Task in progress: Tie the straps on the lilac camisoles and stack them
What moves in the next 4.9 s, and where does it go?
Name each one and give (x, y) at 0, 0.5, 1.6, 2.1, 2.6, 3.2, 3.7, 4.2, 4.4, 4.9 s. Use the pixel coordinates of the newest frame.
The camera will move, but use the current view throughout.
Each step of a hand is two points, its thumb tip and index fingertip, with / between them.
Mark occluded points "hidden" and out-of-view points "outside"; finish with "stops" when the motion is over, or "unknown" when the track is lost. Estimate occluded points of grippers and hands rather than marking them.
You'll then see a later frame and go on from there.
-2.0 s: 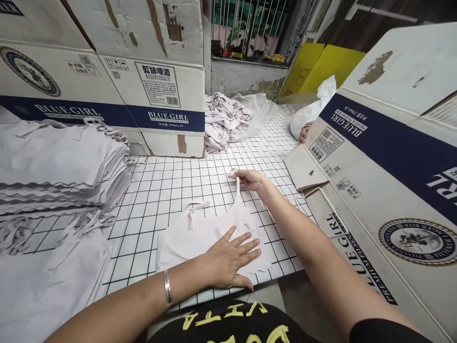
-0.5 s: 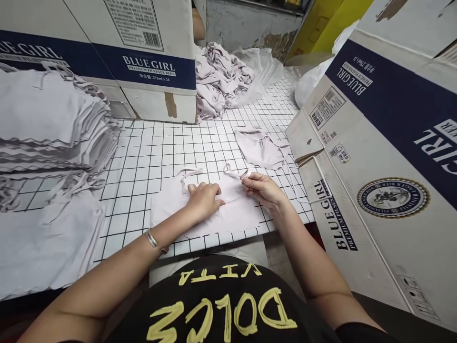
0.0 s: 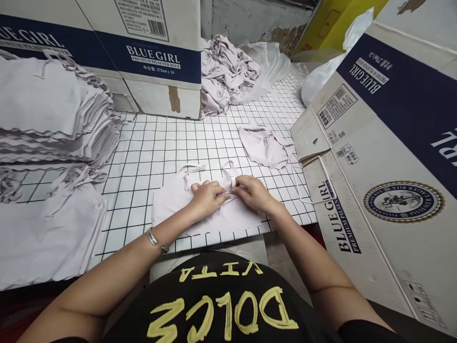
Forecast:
lilac camisole: (208, 217) (207, 217) (207, 217) (203, 205) outside outside outside hidden hidden outside
left hand: (230, 195)/(226, 201) (229, 194)/(225, 203) (229, 195)/(223, 199) (162, 213)/(152, 221) unknown
right hand: (234, 188)/(237, 192) (233, 190)/(237, 194) (229, 187)/(233, 190) (253, 199)/(263, 201) (66, 128)/(57, 121) (26, 190)/(39, 185) outside outside outside/(8, 250) unknown

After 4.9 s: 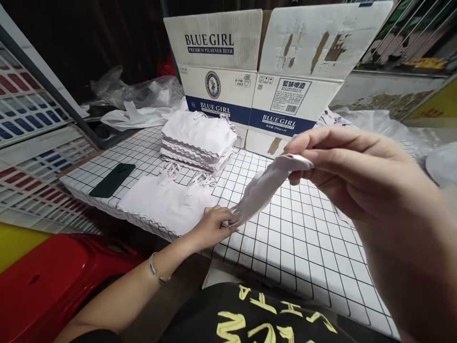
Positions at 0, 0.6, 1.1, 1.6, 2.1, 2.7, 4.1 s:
lilac camisole: (261, 189) (170, 159) (168, 198) hidden hidden (206, 197) (206, 197)
lilac camisole: (355, 207) (355, 207) (355, 207) (366, 203) (403, 223) (300, 227) (305, 215)
left hand: (237, 231)/(237, 227) (121, 146)/(122, 142) unknown
right hand: (305, 155)/(295, 152) (219, 169)/(217, 164) (194, 231)/(190, 226) (349, 200)/(355, 200) (443, 209)/(427, 206) (307, 227)/(310, 217) (368, 246)/(357, 247)

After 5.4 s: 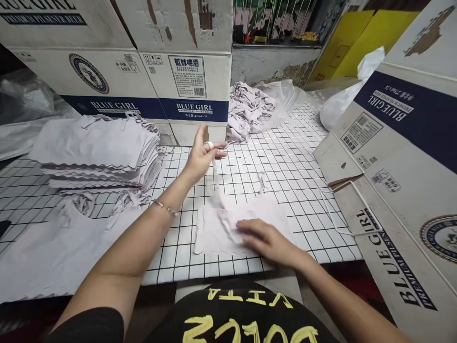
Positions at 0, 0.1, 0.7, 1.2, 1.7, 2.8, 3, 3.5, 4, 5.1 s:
lilac camisole: (239, 224) (238, 228) (240, 235) (239, 236) (239, 227) (236, 230) (235, 230) (235, 231) (235, 233) (238, 234)
left hand: (218, 152)/(211, 129) (227, 167)/(233, 142) (234, 198)/(249, 206) (236, 204)/(226, 204) (218, 187)/(221, 189) (223, 215)/(218, 218) (221, 214)/(217, 217) (222, 214)/(217, 217) (222, 215)/(217, 219) (226, 221)/(224, 219)
right hand: (244, 236)/(236, 224) (248, 208)/(240, 205) (241, 197)/(232, 190) (243, 206)/(229, 204) (237, 206)/(236, 207) (224, 210)/(224, 211) (222, 211)/(223, 212) (222, 211)/(224, 214) (222, 212)/(223, 216) (273, 198)/(267, 195)

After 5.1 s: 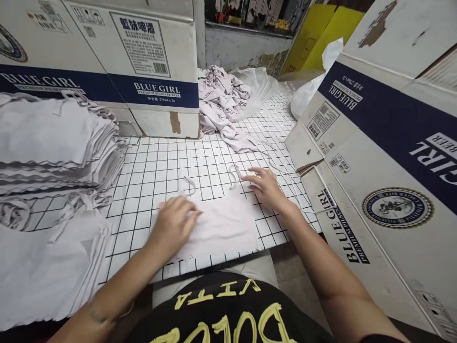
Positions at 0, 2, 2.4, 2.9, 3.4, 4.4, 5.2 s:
lilac camisole: (214, 227) (212, 232) (210, 235) (207, 237) stops
left hand: (200, 215)/(198, 213) (240, 198)/(230, 202) (224, 219)/(221, 218) (226, 213)/(224, 220) (224, 214)/(221, 221) stops
right hand: (248, 187)/(242, 184) (258, 215)/(259, 215) (235, 199)/(237, 195) (227, 213)/(230, 206) (227, 213)/(228, 209) (228, 214)/(229, 212) (229, 215)/(230, 214)

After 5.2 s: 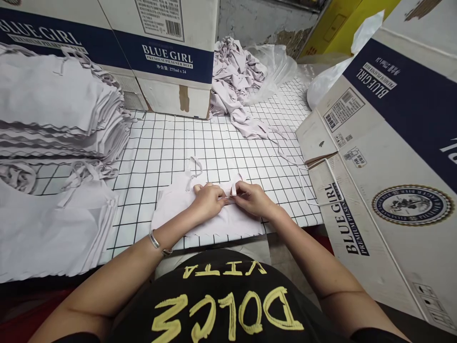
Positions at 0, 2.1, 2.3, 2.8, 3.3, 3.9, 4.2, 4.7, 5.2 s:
lilac camisole: (211, 219) hidden hidden hidden outside stops
lilac camisole: (249, 126) (249, 126) (249, 125) (254, 110) (214, 185) (221, 173) (223, 123) (287, 92) (218, 190)
left hand: (229, 199)/(224, 205) (112, 142)/(119, 125) (231, 107)/(231, 110) (248, 114)/(247, 94) (189, 158)/(184, 160) (189, 204)/(186, 204) (173, 112)/(161, 117) (273, 155)/(265, 147) (270, 268)/(269, 271)
right hand: (235, 198)/(236, 198) (218, 143)/(218, 142) (267, 113)/(267, 115) (260, 85)/(258, 94) (248, 150)/(255, 147) (259, 141)/(262, 145) (282, 90)/(288, 88) outside/(275, 2) (197, 231)/(183, 219)

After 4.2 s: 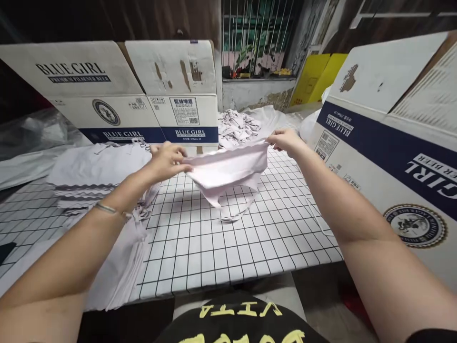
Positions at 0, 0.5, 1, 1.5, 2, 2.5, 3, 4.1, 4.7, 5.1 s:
lilac camisole: (227, 170) (266, 147) (228, 223) (225, 225) (223, 225) (228, 224) (228, 223) (226, 225) (224, 226) (226, 219)
left hand: (194, 168)/(186, 172) (264, 190)/(259, 184) (280, 296)/(282, 302) (200, 196)/(196, 198) (210, 184)/(215, 177) (210, 210)/(210, 209) (210, 216)/(209, 215) (214, 214)/(213, 217) (190, 230)/(187, 220) (268, 244)/(267, 230)
right hand: (266, 143)/(270, 142) (246, 100)/(249, 104) (212, 262)/(200, 251) (250, 258)/(240, 234) (205, 198)/(202, 201) (225, 187)/(218, 186) (212, 175)/(213, 174) (210, 212)/(215, 208) (259, 209)/(263, 209) (242, 177)/(246, 174)

